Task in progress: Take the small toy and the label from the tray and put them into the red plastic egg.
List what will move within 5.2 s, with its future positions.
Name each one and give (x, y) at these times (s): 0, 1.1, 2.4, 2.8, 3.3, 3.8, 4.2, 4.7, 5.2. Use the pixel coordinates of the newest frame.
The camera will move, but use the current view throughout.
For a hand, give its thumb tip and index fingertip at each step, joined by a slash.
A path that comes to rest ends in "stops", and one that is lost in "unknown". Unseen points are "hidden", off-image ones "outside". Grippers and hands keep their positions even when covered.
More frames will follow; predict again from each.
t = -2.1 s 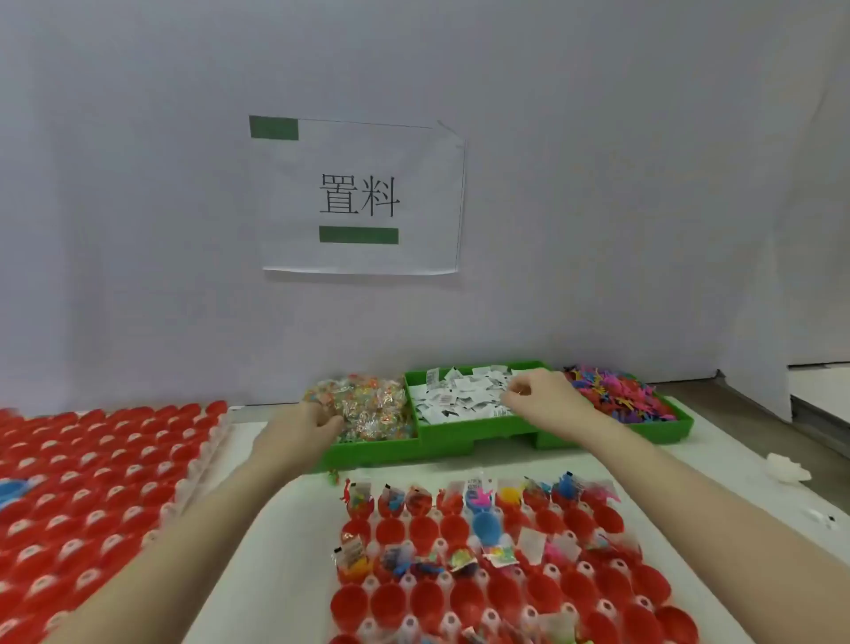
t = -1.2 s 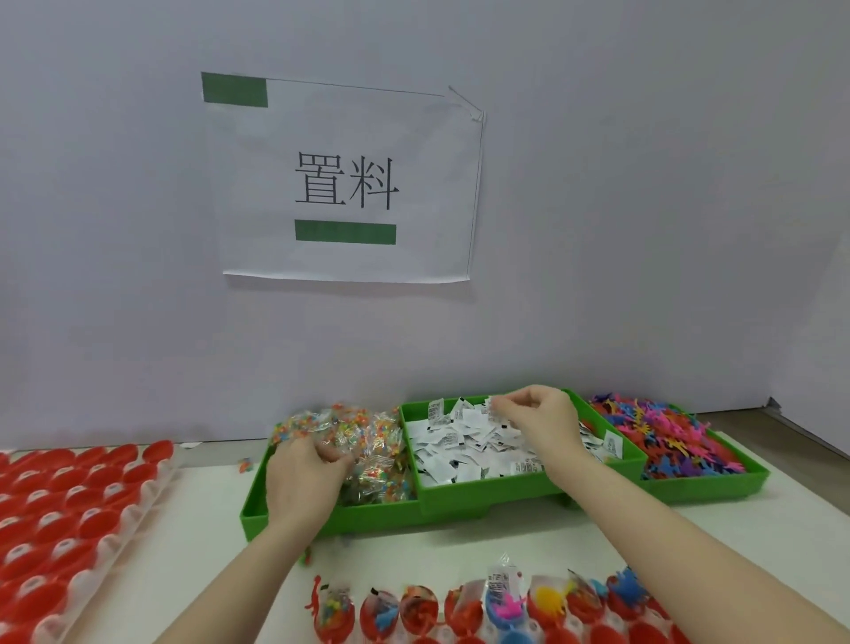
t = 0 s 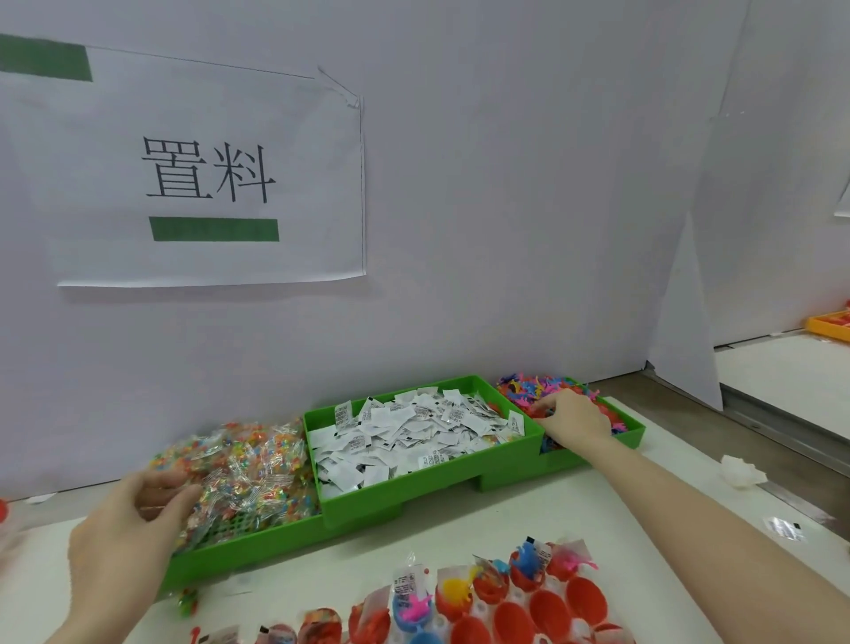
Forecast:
small red-orange plastic toy: hidden (484, 352) outside outside hidden hidden hidden hidden hidden
clear packet of colorful candy: (170, 475) (326, 456) hidden hidden hidden hidden hidden outside outside
left hand: (198, 492)/(187, 488) (329, 434)/(336, 424) outside outside/(418, 642) outside outside outside outside outside
right hand: (528, 412)/(529, 408) (488, 345)/(484, 362) outside unknown

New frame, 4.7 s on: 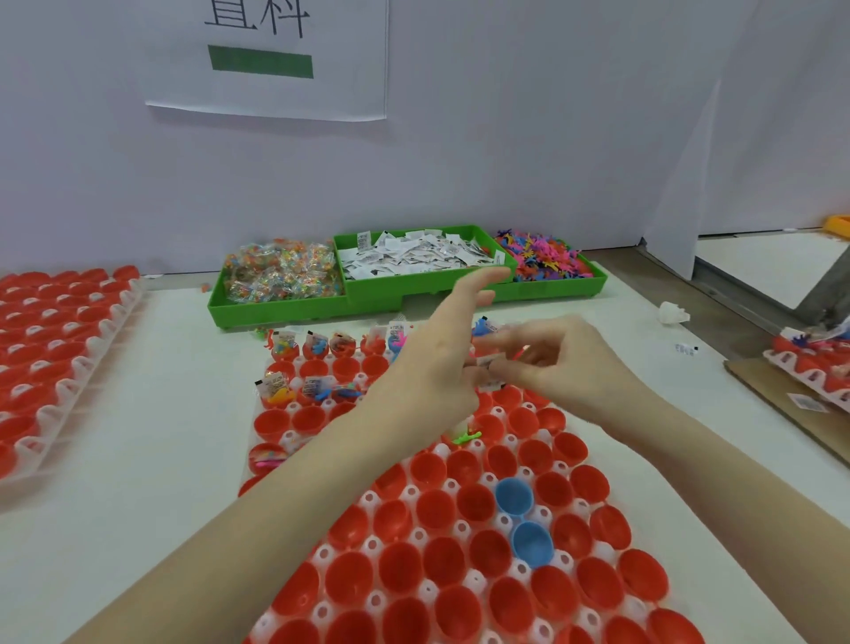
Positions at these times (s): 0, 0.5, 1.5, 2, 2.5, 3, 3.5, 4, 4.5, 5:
white printed label: (489, 372) (491, 423) stops
clear packet of colorful candy: (487, 377) (485, 429) stops
white printed label: hidden hidden hidden hidden hidden hidden (468, 238) (455, 205) (459, 243) (465, 305)
small red plastic toy: hidden hidden hidden hidden hidden hidden hidden hidden (489, 272) (522, 258)
clear packet of colorful candy: hidden hidden hidden hidden hidden hidden (262, 265) (298, 262) hidden hidden
left hand: (492, 363)/(531, 282) (486, 418)/(472, 398) (288, 261)/(286, 277) (290, 297)/(273, 295) (280, 286)/(267, 297) (267, 282)/(266, 293) (254, 251)/(266, 254) (295, 243)/(303, 241) (451, 265)/(462, 268) (476, 294)/(479, 284)
right hand: (483, 364)/(466, 341) (489, 412)/(484, 416) (496, 361)/(499, 349) (521, 278)/(531, 282) (535, 246)/(547, 260) (458, 257)/(475, 251) (462, 230)/(469, 235) (439, 206)/(448, 215) (425, 294)/(457, 287) (519, 261)/(499, 225)

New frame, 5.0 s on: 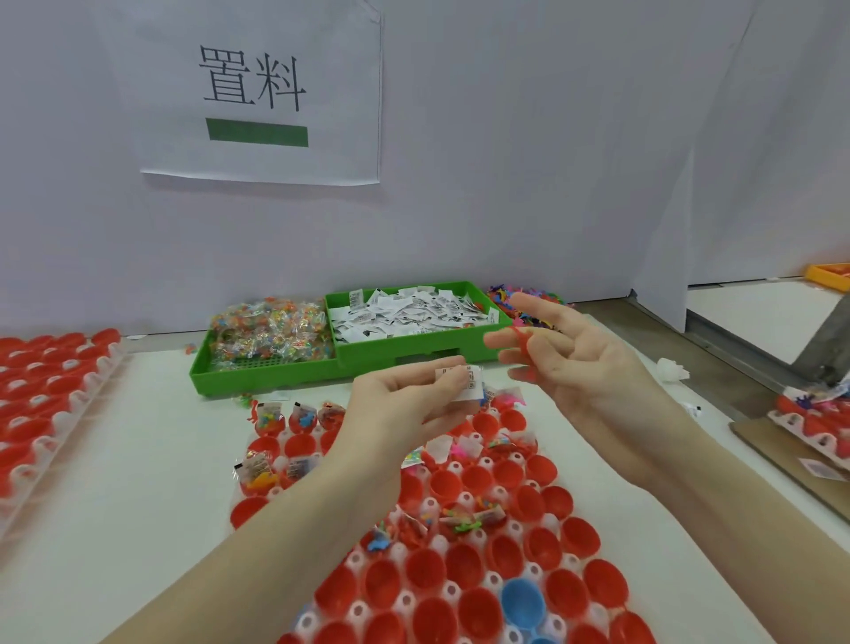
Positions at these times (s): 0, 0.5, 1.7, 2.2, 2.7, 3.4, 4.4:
white printed label: (462, 382) (512, 395) (537, 458) hidden hidden (532, 506) (532, 506)
small red plastic toy: (522, 336) (537, 373) (526, 450) (520, 479) (523, 484) hidden hidden
left hand: (474, 373)/(477, 362) (533, 381)/(536, 369) (539, 462)/(515, 419) (544, 504)/(525, 419) (538, 510)/(517, 419) (354, 329)/(349, 325) (263, 358)/(251, 366)
right hand: (519, 340)/(496, 301) (544, 395)/(533, 356) (534, 447)/(527, 446) (530, 490)/(516, 485) (527, 503)/(515, 485) (531, 363)/(542, 369) (520, 319)/(521, 320)

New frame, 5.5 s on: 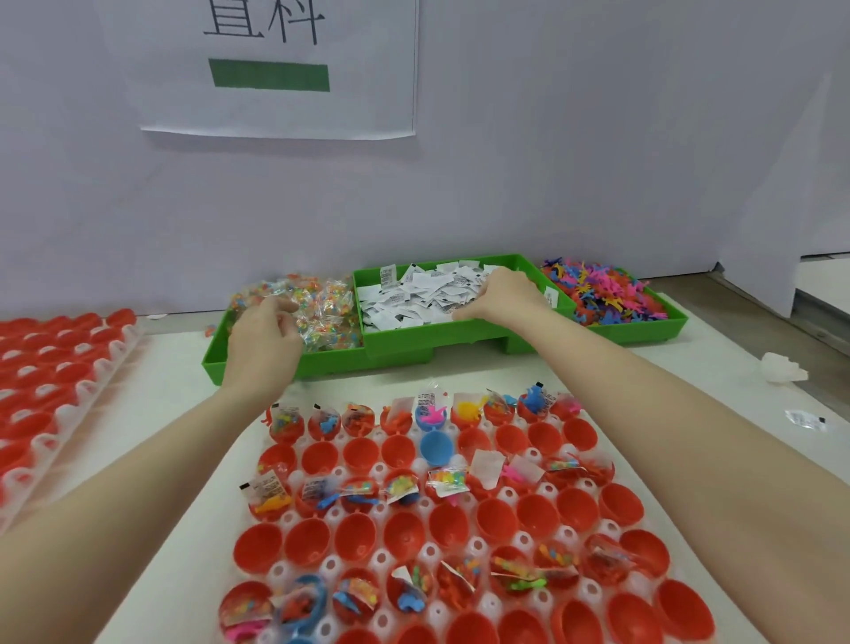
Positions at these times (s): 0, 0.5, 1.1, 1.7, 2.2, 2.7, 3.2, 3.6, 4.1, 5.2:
small pink plastic toy: hidden hidden hidden hidden hidden hidden (535, 354) (564, 368) (566, 378) (639, 479)
white printed label: hidden (486, 273) (461, 287) (455, 320) (397, 352) (396, 358) (489, 352) (520, 362) (553, 396) (644, 498)
clear packet of colorful candy: hidden hidden (415, 302) (414, 336) (413, 368) (412, 366) (447, 384) (489, 406) (577, 452) hidden
white printed label: hidden hidden hidden (497, 350) (469, 303) (458, 309) hidden hidden hidden hidden
left hand: (285, 315)/(295, 305) (311, 314)/(302, 285) (420, 301)/(416, 290) (467, 326)/(486, 312) (407, 357)/(413, 351) (397, 356)/(408, 354) (503, 353)/(494, 333) (554, 376)/(540, 343) (594, 437)/(598, 377) (681, 556)/(617, 469)
right hand: (447, 314)/(482, 314) (503, 249)/(508, 260) (470, 271)/(478, 290) (471, 290)/(461, 328) (475, 275)/(497, 287) (507, 256)/(500, 232) (541, 366)/(518, 318) (561, 395)/(554, 377) (566, 413)/(569, 369) (667, 509)/(651, 490)

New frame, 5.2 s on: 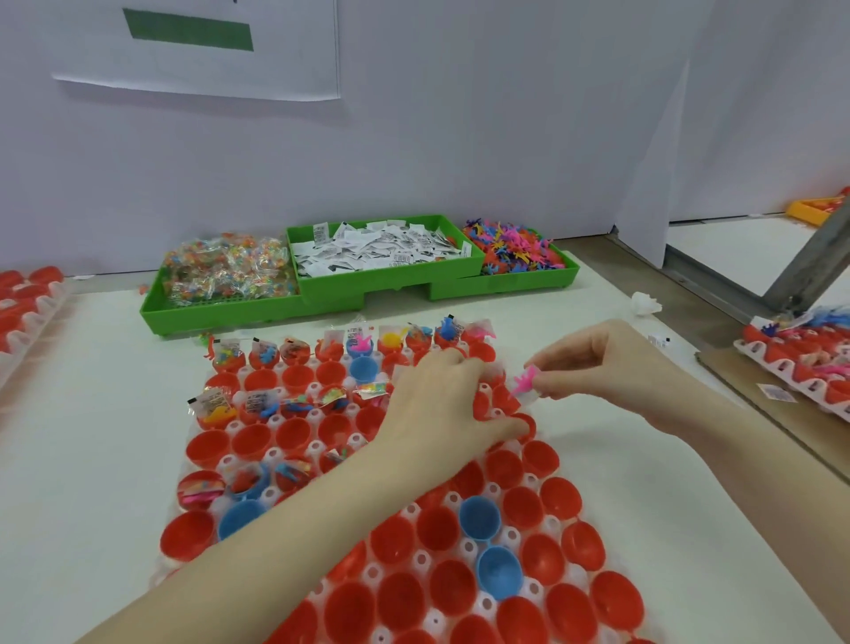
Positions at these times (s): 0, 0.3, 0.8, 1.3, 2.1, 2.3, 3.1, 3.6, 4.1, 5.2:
small pink plastic toy: (525, 381) (523, 412) (516, 420) (522, 425) stops
white printed label: (526, 393) (522, 421) hidden hidden (539, 437) (539, 437) hidden hidden hidden hidden
clear packet of colorful candy: hidden hidden hidden hidden hidden hidden hidden (197, 257) (233, 270) hidden
left hand: (534, 413)/(500, 366) (545, 428)/(504, 395) (542, 427)/(505, 392) (541, 414)/(515, 401) (223, 259)/(219, 276) (226, 272)/(214, 301) (235, 281)/(225, 291) (193, 246)/(199, 260) (237, 261)/(250, 267) (278, 304)/(344, 321)
right hand: (530, 387)/(519, 374) (525, 413)/(515, 407) (522, 413)/(495, 405) (525, 424)/(509, 418) (519, 262)/(514, 267) (498, 256)/(495, 260) (506, 264)/(507, 247) (505, 218)/(498, 206) (383, 265)/(409, 260) (270, 339)/(284, 338)

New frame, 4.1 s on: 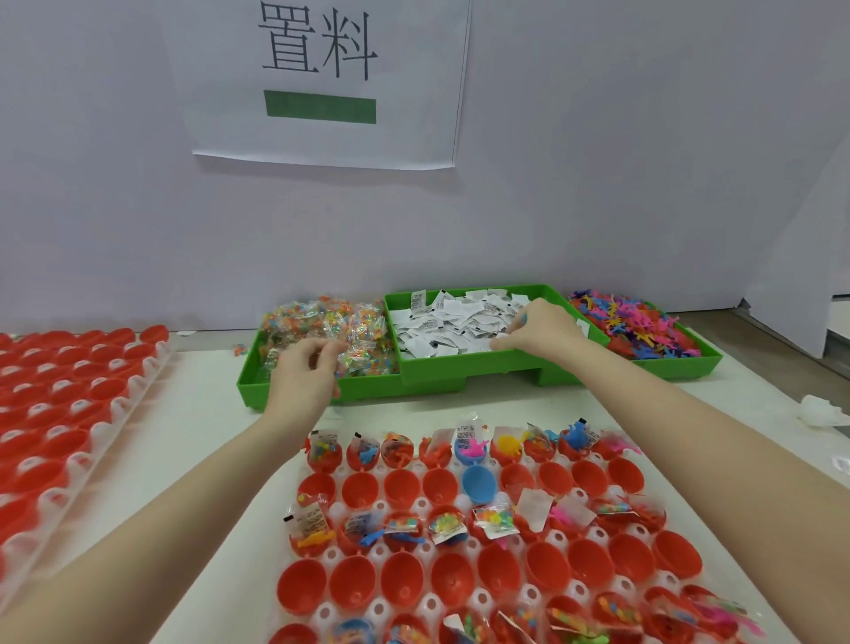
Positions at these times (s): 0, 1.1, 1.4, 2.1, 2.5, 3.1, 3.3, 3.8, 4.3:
small blue plastic toy: hidden (619, 525) (597, 554) outside outside outside outside outside outside
white printed label: hidden (493, 518) (491, 624) outside outside outside outside outside outside
clear packet of colorful candy: (332, 348) hidden hidden outside outside outside outside hidden hidden
left hand: (338, 338)/(350, 345) (471, 500)/(569, 535) outside (480, 627)/outside outside outside outside outside outside
right hand: (485, 343)/(511, 337) (457, 558)/(460, 534) outside/(462, 523) outside outside/(490, 589) outside outside outside outside

